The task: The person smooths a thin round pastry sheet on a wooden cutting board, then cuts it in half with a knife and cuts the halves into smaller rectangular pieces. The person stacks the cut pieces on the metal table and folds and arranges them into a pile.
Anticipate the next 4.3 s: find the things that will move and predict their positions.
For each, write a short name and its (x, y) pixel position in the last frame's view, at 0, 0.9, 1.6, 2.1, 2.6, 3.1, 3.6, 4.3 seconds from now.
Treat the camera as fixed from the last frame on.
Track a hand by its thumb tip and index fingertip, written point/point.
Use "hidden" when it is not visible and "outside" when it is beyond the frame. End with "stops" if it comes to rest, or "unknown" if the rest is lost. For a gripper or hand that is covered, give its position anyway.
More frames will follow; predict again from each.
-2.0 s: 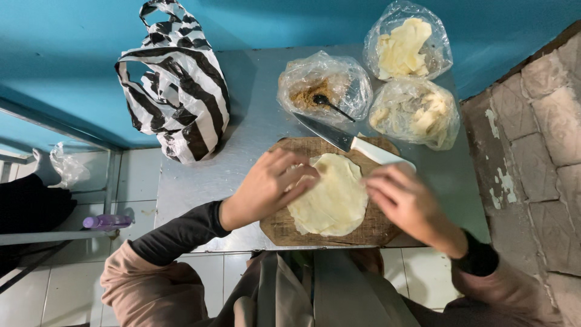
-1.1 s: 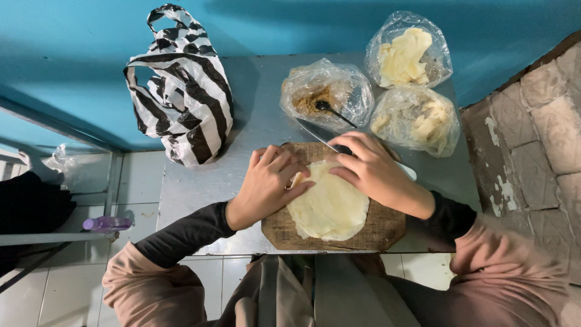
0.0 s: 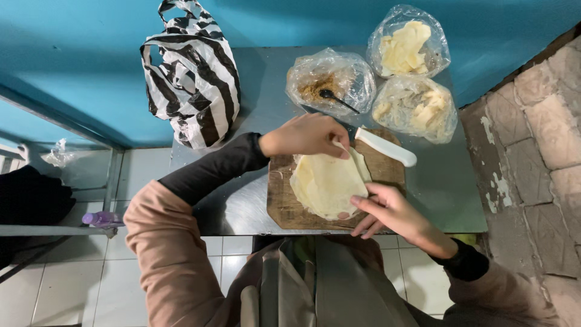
thin round pastry sheet: (329, 183) (348, 164) (331, 179) (331, 181) (332, 184) (331, 184) (335, 180) (335, 180)
left hand: (350, 159)/(344, 148) (340, 141)/(353, 111) (335, 148)/(334, 137) (341, 154)/(338, 142) (346, 160)/(343, 147) (339, 154)/(337, 142) (342, 195)/(341, 174) (339, 194)/(340, 174)
right hand: (357, 200)/(348, 199) (375, 194)/(369, 200) (362, 202)/(357, 216) (361, 208)/(361, 223) (368, 194)/(378, 193) (353, 175)/(354, 164) (348, 169)/(356, 167) (352, 177)/(359, 167)

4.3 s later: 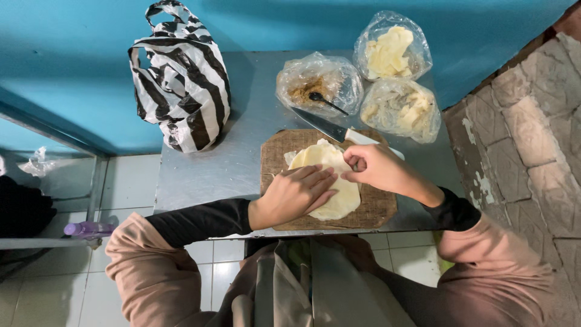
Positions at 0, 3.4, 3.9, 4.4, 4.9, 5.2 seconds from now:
thick stack of round pastry sheets: hidden hidden (337, 186) (321, 180) (206, 65) (184, 70)
left hand: (332, 193)/(332, 174) (333, 192)/(333, 162) (314, 181)/(314, 177) (297, 174)/(296, 181) (183, 47)/(180, 54) (172, 49)/(166, 63)

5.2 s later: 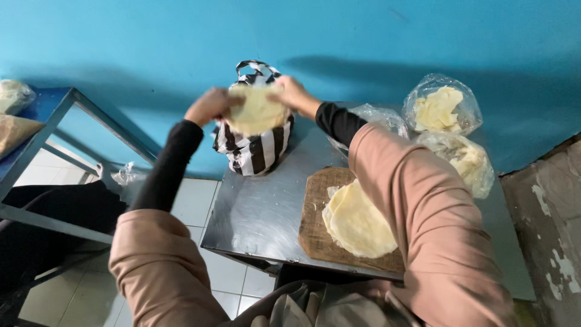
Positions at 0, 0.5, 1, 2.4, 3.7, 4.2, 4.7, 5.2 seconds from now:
thick stack of round pastry sheets: (256, 109) (262, 134) (265, 135) (261, 135) (276, 104) (354, 62) (291, 70) (266, 134)
black and white striped plastic bag: (254, 136) (254, 136) (263, 135) (253, 140) (253, 140) (258, 133) (251, 129) (237, 121)
left hand: (251, 93)/(245, 103) (261, 129)/(253, 141) (257, 126)/(237, 120) (261, 134)/(248, 127) (248, 85)/(244, 77) (256, 135)/(236, 97) (267, 160)/(259, 151) (246, 153)/(237, 140)
right hand: (255, 96)/(263, 91) (267, 134)/(276, 122) (287, 137)/(292, 117) (266, 137)/(280, 123) (280, 103)/(281, 90) (353, 60)/(354, 47) (286, 72)/(288, 55) (262, 132)/(264, 124)

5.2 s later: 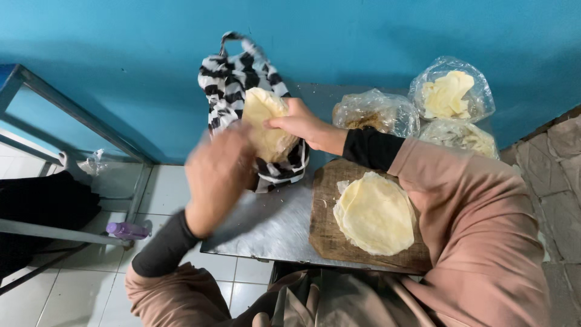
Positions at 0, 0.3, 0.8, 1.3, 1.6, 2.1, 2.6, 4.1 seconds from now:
thick stack of round pastry sheets: (269, 124) (272, 123) (255, 128) hidden hidden hidden hidden hidden
black and white striped plastic bag: (250, 118) (254, 129) (267, 113) (263, 116) (270, 117) (267, 115) (276, 129) (265, 136)
left hand: (258, 153)/(248, 139) (219, 118)/(191, 87) (201, 102)/(205, 98) (261, 137)/(225, 66) (288, 125)/(258, 79) (274, 99)/(243, 78) (283, 109)/(279, 101) (300, 125)/(292, 115)
right hand: (264, 123)/(265, 113) (273, 127)/(272, 112) (254, 139)/(255, 118) (292, 113)/(288, 115) (317, 103)/(304, 91) (298, 122)/(301, 111) (290, 113)/(296, 104) (295, 115)/(298, 119)

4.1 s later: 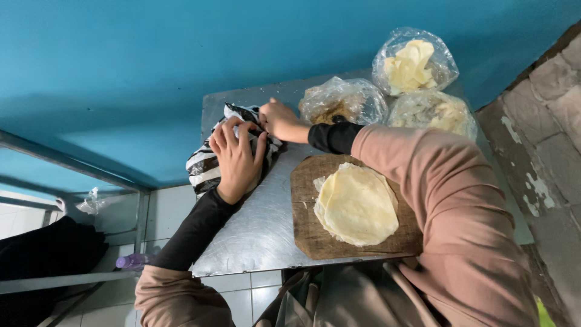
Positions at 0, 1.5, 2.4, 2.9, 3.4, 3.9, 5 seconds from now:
white-handled kitchen knife: hidden (434, 172) (431, 199) (430, 195) (426, 189) (423, 186) (419, 180)
left hand: (262, 133)/(251, 124) (363, 221)/(373, 180) (361, 227)/(366, 159) (369, 228)/(373, 163) (367, 226)/(368, 161) (361, 190)/(369, 147) (373, 211)/(368, 186)
right hand: (261, 121)/(265, 123) (447, 196)/(442, 170) (464, 204)/(416, 192) (465, 204)/(409, 192) (448, 200)/(405, 188) (454, 189)/(405, 189) (439, 190)/(396, 190)

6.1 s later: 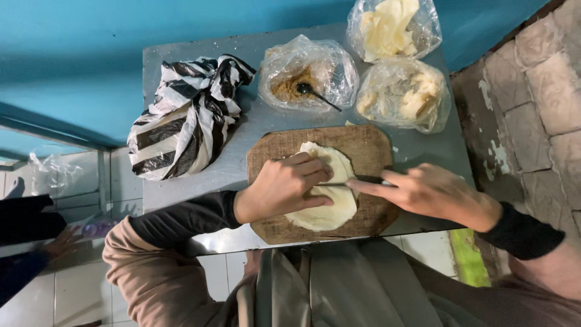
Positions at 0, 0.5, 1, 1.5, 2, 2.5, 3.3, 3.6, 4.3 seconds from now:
white-handled kitchen knife: (374, 183) (363, 185) (378, 185) (369, 187) (410, 201) (371, 193) (345, 186) (328, 185) (329, 186)
left hand: (331, 203)/(327, 177) (330, 203)/(326, 177) (328, 202)/(324, 176) (329, 201)/(324, 175) (326, 205)/(322, 179) (310, 213)/(310, 180) (302, 211)/(303, 182) stops
right hand: (402, 183)/(352, 182) (389, 182)/(347, 183) (402, 184)/(358, 185) (395, 186)/(348, 183) (459, 198)/(382, 190) (393, 196)/(344, 189) (366, 184)/(314, 182) (353, 183)/(304, 185) (352, 187)/(299, 184)

